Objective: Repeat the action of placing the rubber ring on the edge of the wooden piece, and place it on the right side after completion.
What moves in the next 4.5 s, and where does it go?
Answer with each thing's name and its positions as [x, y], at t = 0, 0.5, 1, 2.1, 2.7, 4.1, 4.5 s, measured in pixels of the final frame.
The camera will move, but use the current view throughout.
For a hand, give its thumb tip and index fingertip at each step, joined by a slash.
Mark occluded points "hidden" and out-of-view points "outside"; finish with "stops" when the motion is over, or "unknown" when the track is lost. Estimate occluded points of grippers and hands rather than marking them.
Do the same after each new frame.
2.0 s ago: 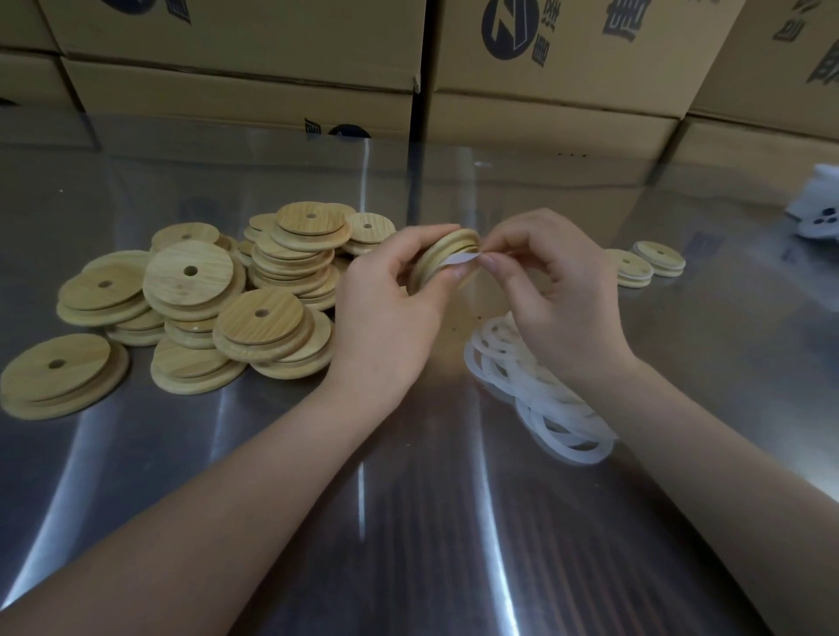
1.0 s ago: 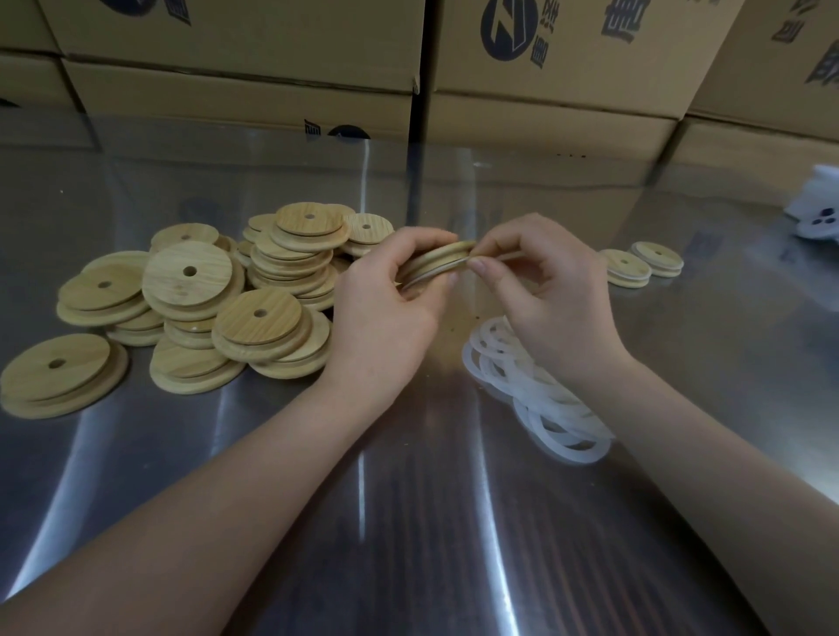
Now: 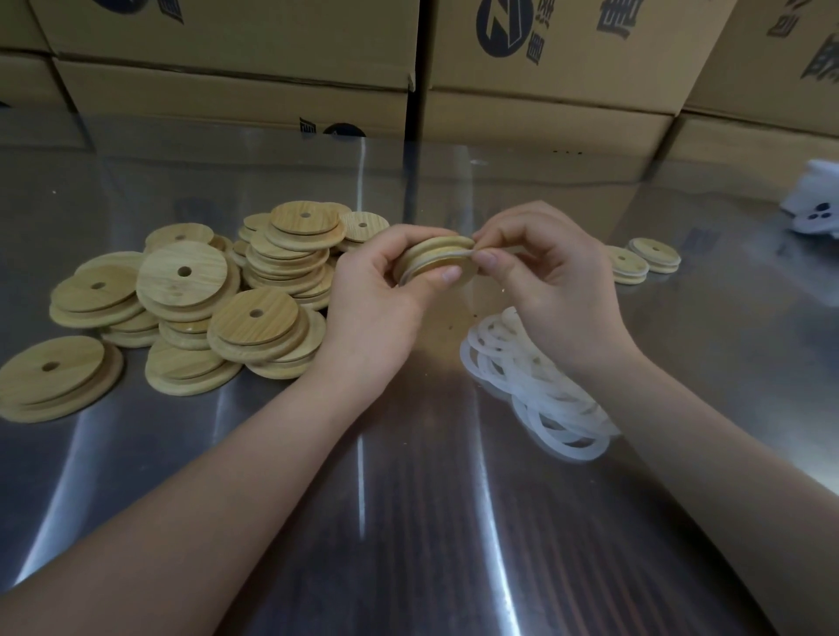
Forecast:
round wooden lid: [435, 258] [437, 259] [437, 259] [440, 271] [438, 271] [434, 282] [436, 288]
translucent rubber ring: [443, 257] [444, 257] [442, 258] [443, 265] [442, 269] [439, 283] [440, 290]
left hand: [460, 270]/[466, 236] [460, 271]/[464, 237] [460, 269]/[464, 236] [454, 269]/[458, 243] [453, 263]/[453, 240] [440, 260]/[449, 226] [444, 264]/[449, 238]
right hand: [478, 254]/[475, 253] [477, 252]/[480, 250] [477, 251]/[481, 254] [478, 259]/[480, 261] [483, 257]/[492, 257] [474, 258]/[472, 254] [462, 274]/[464, 249]

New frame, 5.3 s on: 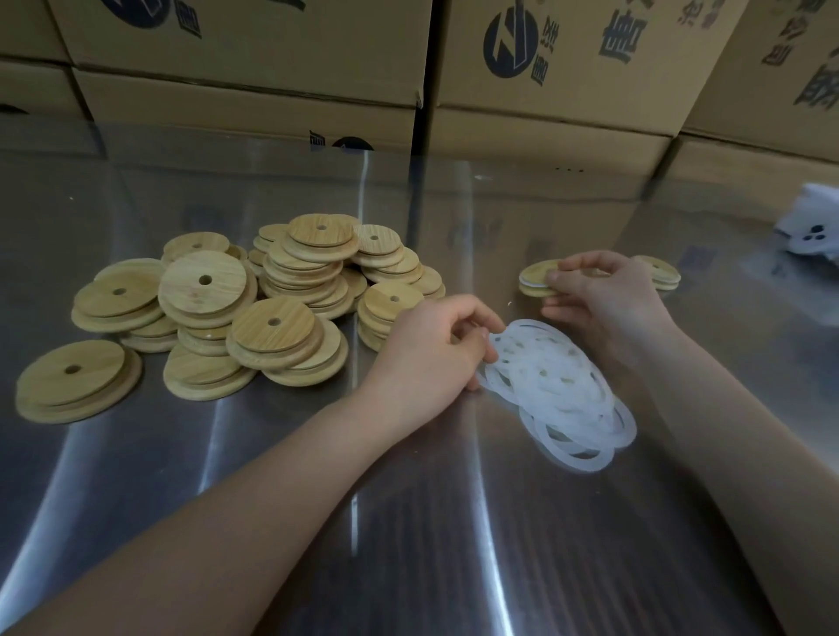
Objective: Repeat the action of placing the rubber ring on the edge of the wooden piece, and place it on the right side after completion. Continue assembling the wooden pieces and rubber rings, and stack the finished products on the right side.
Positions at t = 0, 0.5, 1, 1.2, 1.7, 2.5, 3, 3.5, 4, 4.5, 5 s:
round wooden lid: [544, 278] [578, 282] [574, 284] [575, 284] [589, 279] [602, 281] stops
translucent rubber ring: [541, 285] [576, 287] [572, 289] [573, 289] [586, 285] hidden hidden hidden hidden hidden hidden
round wooden lid: [392, 303] [392, 303] [392, 303] [392, 303] hidden hidden [426, 300] [441, 273] [427, 280] [458, 295] [467, 300]
translucent rubber ring: hidden hidden hidden hidden hidden [539, 342] [538, 326] [510, 277] [522, 277] [471, 317] [474, 306]
left hand: [474, 332]/[502, 333] [478, 335]/[504, 341] [476, 335]/[504, 342] [478, 333]/[507, 341] [431, 313]/[436, 279] [429, 319]/[419, 285] [444, 317]/[421, 271] [490, 266]/[422, 232] [434, 248]/[435, 261] [493, 313]/[483, 272] [479, 299]/[491, 267]
right hand: [547, 275]/[558, 267] [564, 281]/[600, 276] [563, 286]/[597, 285] [564, 286]/[598, 283] [608, 295]/[609, 273] [528, 320]/[506, 326] [522, 309]/[520, 311] [537, 259]/[534, 254] [546, 256]/[550, 250] [480, 289]/[486, 286] [486, 272]/[490, 270]

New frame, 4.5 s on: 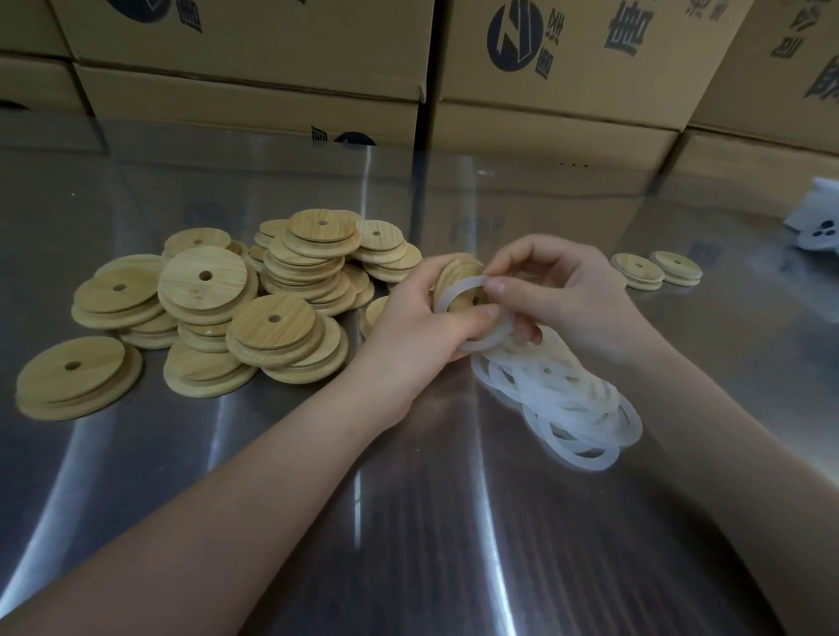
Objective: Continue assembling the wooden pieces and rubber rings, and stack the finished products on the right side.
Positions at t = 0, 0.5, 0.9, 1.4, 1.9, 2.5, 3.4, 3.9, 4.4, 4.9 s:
round wooden lid: [461, 291] [471, 296] [473, 296] [472, 295] [465, 297] [455, 271] [451, 274] [448, 266] [445, 276] [446, 276]
translucent rubber ring: [475, 313] [477, 302] [479, 301] [477, 303] [472, 307] [462, 276] [464, 281] [462, 266] [454, 280] [454, 283]
left hand: [497, 310]/[487, 267] [482, 295]/[494, 263] [482, 302]/[500, 266] [476, 299]/[493, 268] [485, 290]/[495, 268] [471, 281]/[475, 245] [467, 284]/[479, 251] [464, 276]/[464, 252] [476, 284]/[469, 258] [462, 288]/[469, 269]
right hand: [484, 285]/[490, 281] [490, 267]/[494, 265] [496, 262]/[499, 265] [495, 270]/[498, 272] [490, 279]/[490, 282] [490, 271]/[493, 266] [491, 274]/[492, 271] [480, 275]/[489, 258] [483, 276]/[482, 275] [488, 276]/[486, 278]

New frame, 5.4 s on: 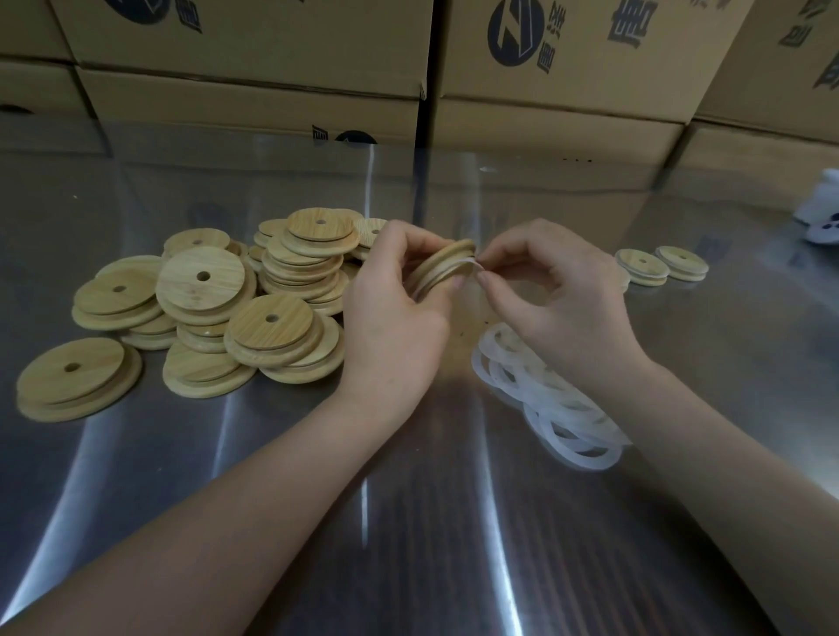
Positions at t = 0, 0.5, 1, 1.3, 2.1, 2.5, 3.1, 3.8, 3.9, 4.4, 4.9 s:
left hand: [462, 276]/[454, 253] [467, 278]/[468, 253] [455, 285]/[460, 264] [455, 291]/[462, 262] [470, 280]/[464, 238] [461, 285]/[464, 250] [458, 290]/[466, 260] [471, 273]/[479, 243] [471, 279]/[476, 249] stops

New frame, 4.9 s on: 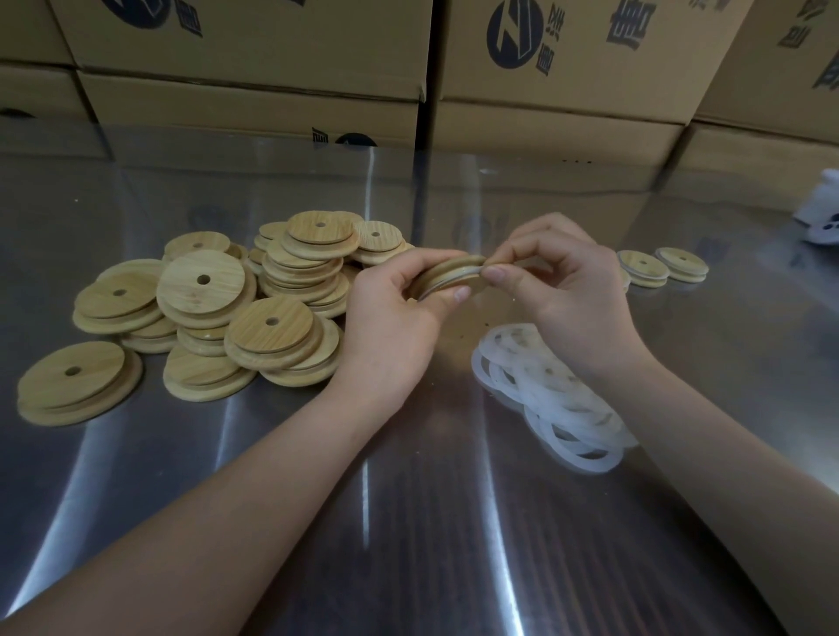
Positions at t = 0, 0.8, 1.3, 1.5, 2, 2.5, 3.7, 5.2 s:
round wooden lid: [448, 275] [457, 290] [459, 291] [459, 293] [459, 296] [452, 301] [449, 296] [448, 291]
translucent rubber ring: [455, 275] [461, 281] [464, 281] [464, 285] [463, 291] [456, 295] [448, 297] [449, 294]
left hand: [467, 286]/[476, 253] [466, 286]/[473, 260] [467, 284]/[473, 261] [464, 285]/[472, 264] [463, 285]/[467, 267] [462, 286]/[466, 268] [453, 279]/[452, 246] [447, 269]/[442, 241]
right hand: [484, 268]/[491, 267] [490, 271]/[489, 276] [493, 268]/[498, 276] [490, 271]/[496, 277] [488, 274]/[492, 281] [486, 279]/[487, 286] [485, 292]/[507, 266] [468, 294]/[460, 259]

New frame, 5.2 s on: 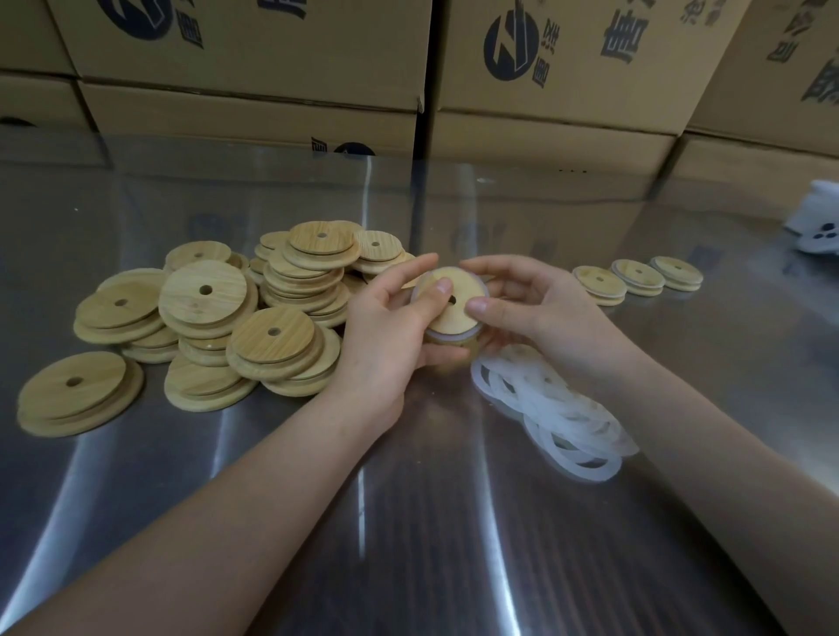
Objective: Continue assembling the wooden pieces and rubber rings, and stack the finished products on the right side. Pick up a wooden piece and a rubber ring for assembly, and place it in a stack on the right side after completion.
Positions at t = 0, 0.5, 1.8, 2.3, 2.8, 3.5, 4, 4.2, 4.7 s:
round wooden lid: [450, 303] [535, 248] [602, 268] [603, 261] [603, 261] [603, 261] [603, 261] [603, 261] hidden
translucent rubber ring: [450, 306] [531, 258] [597, 275] hidden hidden [608, 270] [608, 270] hidden hidden
round wooden lid: hidden hidden [376, 321] [401, 329] [426, 338] [445, 338] [441, 309] [442, 307] [436, 311]
translucent rubber ring: hidden hidden hidden hidden hidden [520, 355] [523, 345] [527, 330] [514, 316]
left hand: [447, 279]/[442, 251] [459, 298]/[472, 293] [466, 314]/[481, 321] [429, 338]/[425, 305] [439, 341]/[437, 311] [474, 350]/[427, 317] [481, 325]/[435, 270] [481, 319]/[431, 259] [479, 322]/[437, 280]
right hand: [468, 304]/[460, 269] [552, 248]/[544, 235] [606, 267]/[590, 258] [579, 287]/[563, 276] [530, 290]/[516, 289] [507, 336]/[492, 334] [513, 320]/[514, 321] [522, 308]/[524, 312] [529, 284]/[529, 287]

